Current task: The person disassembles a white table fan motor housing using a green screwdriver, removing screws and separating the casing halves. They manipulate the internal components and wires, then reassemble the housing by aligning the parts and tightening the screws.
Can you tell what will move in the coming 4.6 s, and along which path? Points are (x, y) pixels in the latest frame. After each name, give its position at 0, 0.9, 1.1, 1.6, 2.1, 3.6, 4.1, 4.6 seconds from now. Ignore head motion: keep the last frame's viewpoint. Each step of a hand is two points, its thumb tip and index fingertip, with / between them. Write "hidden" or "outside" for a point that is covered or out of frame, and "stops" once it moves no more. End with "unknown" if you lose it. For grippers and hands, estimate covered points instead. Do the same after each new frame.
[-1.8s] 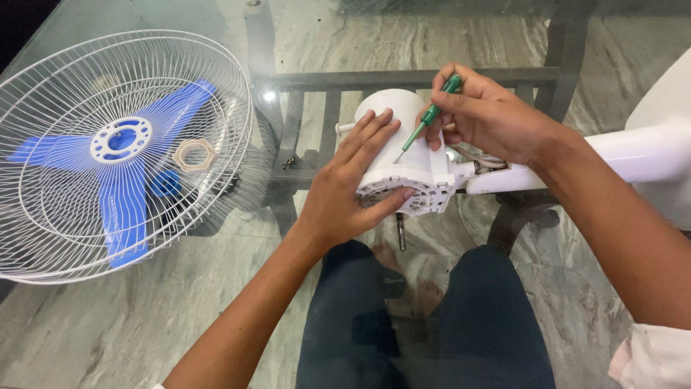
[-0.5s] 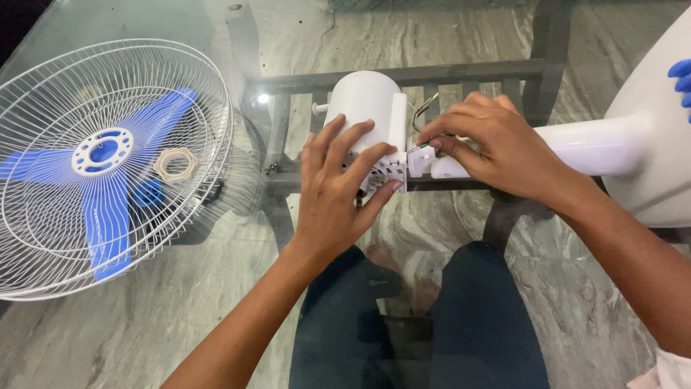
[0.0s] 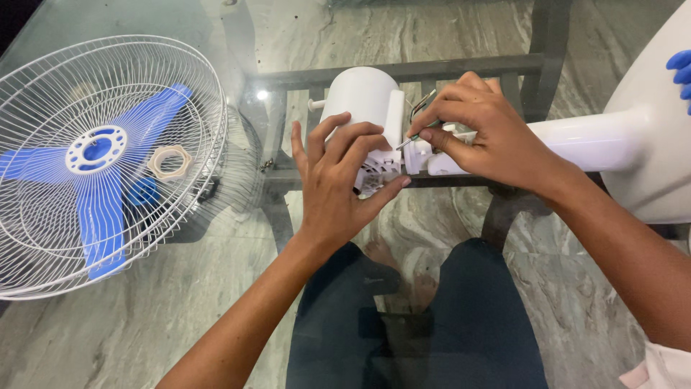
green screwdriver: (430, 129) (413, 133) (413, 131) (431, 120) (419, 139) (436, 123) (423, 139) (422, 132)
left hand: (409, 185)/(384, 155) (393, 180)/(378, 158) (388, 176)/(371, 155) stops
right hand: (422, 144)/(414, 139) (403, 158)/(394, 154) (398, 156)/(386, 151) (408, 160)/(398, 153) (421, 149)/(414, 140) (413, 147)/(411, 140) (407, 159)/(404, 152) (403, 156)/(400, 149)

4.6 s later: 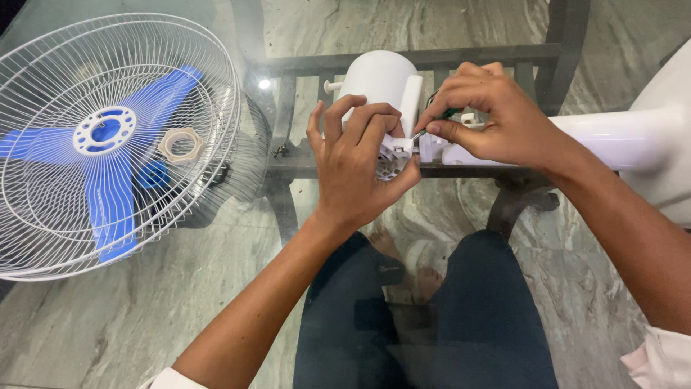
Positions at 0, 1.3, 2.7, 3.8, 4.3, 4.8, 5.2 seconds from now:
green screwdriver: (447, 115) (451, 134) (432, 157) (454, 156) (468, 157) (478, 132) (478, 135)
white table fan body with motor housing: (393, 111) (395, 113) (392, 111) (396, 110) (407, 147) (411, 118) (418, 114)
left hand: (415, 160)/(396, 136) (413, 161)/(402, 140) (411, 153)/(397, 132) (374, 169)/(394, 121) (387, 176)/(405, 107) (384, 106)/(412, 42) (395, 87)/(420, 29)
right hand: (426, 140)/(423, 133) (433, 144)/(431, 137) (412, 138)/(407, 113) (454, 168)/(458, 117) (459, 196)/(470, 141) (468, 173)/(472, 110) (471, 149)/(477, 137)

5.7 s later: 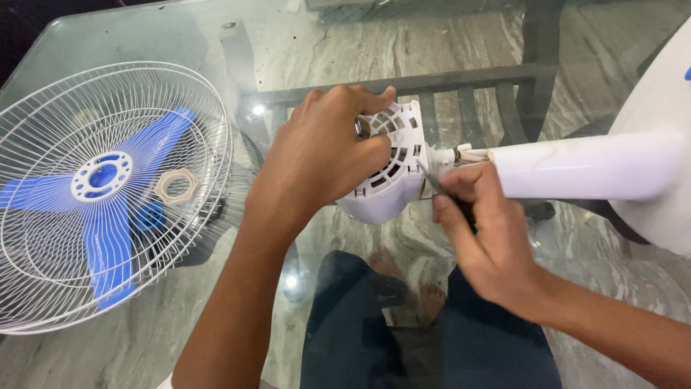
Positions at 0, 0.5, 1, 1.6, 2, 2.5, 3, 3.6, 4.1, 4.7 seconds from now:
green screwdriver: (443, 190) (427, 198) (466, 206) (508, 135) (499, 149) (506, 107) (494, 109) (481, 118) (448, 103) (434, 106)
left hand: (374, 147)/(388, 90) (409, 156)/(388, 92) (429, 164)/(406, 92) (407, 183)/(396, 102) (408, 202)/(400, 99) (407, 200)/(402, 102) (405, 200)/(401, 101) (403, 198)/(402, 102) (409, 199)/(405, 109) (405, 198)/(406, 109)
right hand: (443, 199)/(448, 184) (426, 212)/(432, 201) (459, 213)/(470, 208) (495, 161)/(482, 124) (483, 187)/(456, 133) (464, 115)/(461, 142) (466, 109)/(461, 129) (441, 115)/(443, 132) (411, 102)/(425, 125) (401, 108)/(411, 124)

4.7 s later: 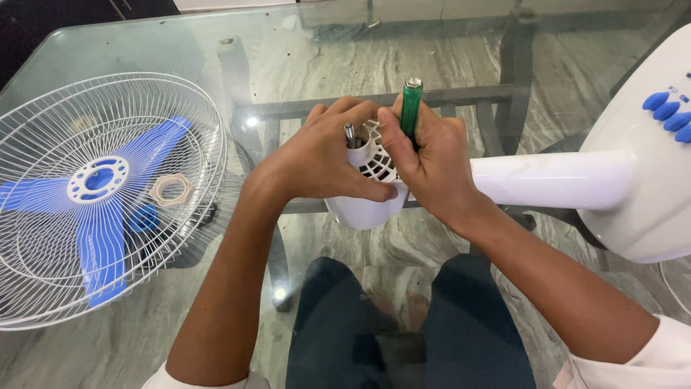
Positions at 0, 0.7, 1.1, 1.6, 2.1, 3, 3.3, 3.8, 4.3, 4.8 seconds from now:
green screwdriver: (409, 117) (411, 100) (422, 108) (432, 108) (419, 117) (431, 96) (441, 91) (421, 111) (429, 118) (414, 119)
white table fan body with motor housing: (380, 173) (384, 173) (384, 172) (385, 172) (383, 173) (382, 173) (376, 170) (366, 168) (368, 176) (369, 177)
left hand: (386, 198)/(388, 120) (387, 202)/(381, 117) (388, 202)/(384, 114) (389, 203)/(387, 119) (389, 203)/(390, 126) (370, 215)/(385, 108) (352, 223)/(364, 97) (365, 205)/(328, 124) (384, 219)/(312, 140) (370, 218)/(305, 134)
right hand: (381, 117)/(390, 132) (391, 86)/(394, 119) (390, 110)/(403, 131) (399, 105)/(415, 135) (381, 124)/(404, 145) (407, 88)/(415, 122) (435, 63)/(425, 108) (390, 105)/(392, 137) (388, 134)/(391, 154) (384, 199)/(359, 100)

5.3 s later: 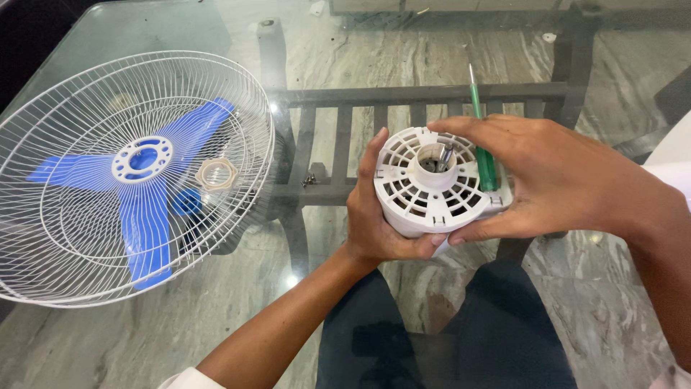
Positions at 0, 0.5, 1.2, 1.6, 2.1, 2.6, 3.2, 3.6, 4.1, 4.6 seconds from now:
green screwdriver: (482, 140) (479, 139) (556, 126) (520, 195) (530, 206) (559, 187) (547, 179) (549, 173) (551, 246) (571, 204)
white table fan body with motor housing: (438, 186) (437, 189) (441, 185) (436, 189) (437, 188) (440, 194) (451, 213) (448, 210) stops
left hand: (442, 232)/(381, 134) (436, 226)/(369, 128) (447, 232)/(397, 129) (449, 222)/(404, 131) (451, 225)/(398, 130) (444, 236)/(399, 134) (439, 252)/(407, 172) (437, 255)/(404, 165) (439, 254)/(404, 163) (444, 248)/(405, 162)
right hand: (457, 244)/(435, 128) (458, 233)/(439, 130) (475, 224)/(506, 167) (459, 201)/(487, 204) (455, 194)/(493, 210) (469, 231)/(520, 205) (479, 253)/(519, 211) (478, 256)/(523, 209) (444, 266)/(503, 265) (444, 227)/(512, 225)

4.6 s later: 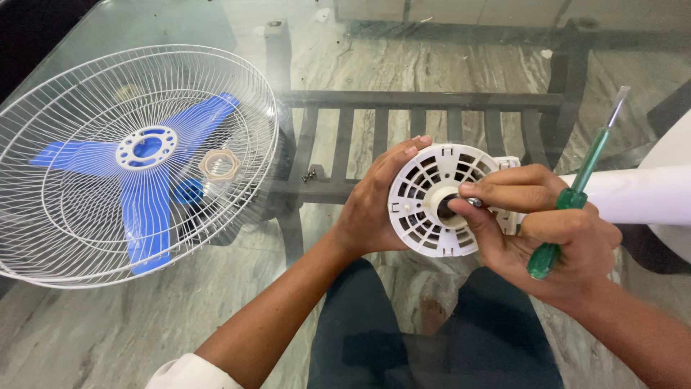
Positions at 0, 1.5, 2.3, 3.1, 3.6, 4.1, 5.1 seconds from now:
green screwdriver: (575, 192) (622, 147) (652, 178) (656, 151) (647, 155) (647, 159) outside
white table fan body with motor housing: (449, 198) (449, 185) (456, 192) (451, 180) (451, 173) (452, 173) (454, 167)
left hand: (446, 240)/(413, 151) (438, 228)/(407, 133) (440, 233)/(422, 141) (435, 224)/(436, 156) (425, 217)/(444, 160) (409, 221)/(449, 166) (440, 194)/(412, 154)
right hand: (450, 215)/(518, 212) (560, 237)/(582, 168) (573, 188)/(620, 197) (575, 186)/(615, 170) (581, 190)/(611, 179) (584, 189)/(613, 181) (601, 183)/(649, 190)

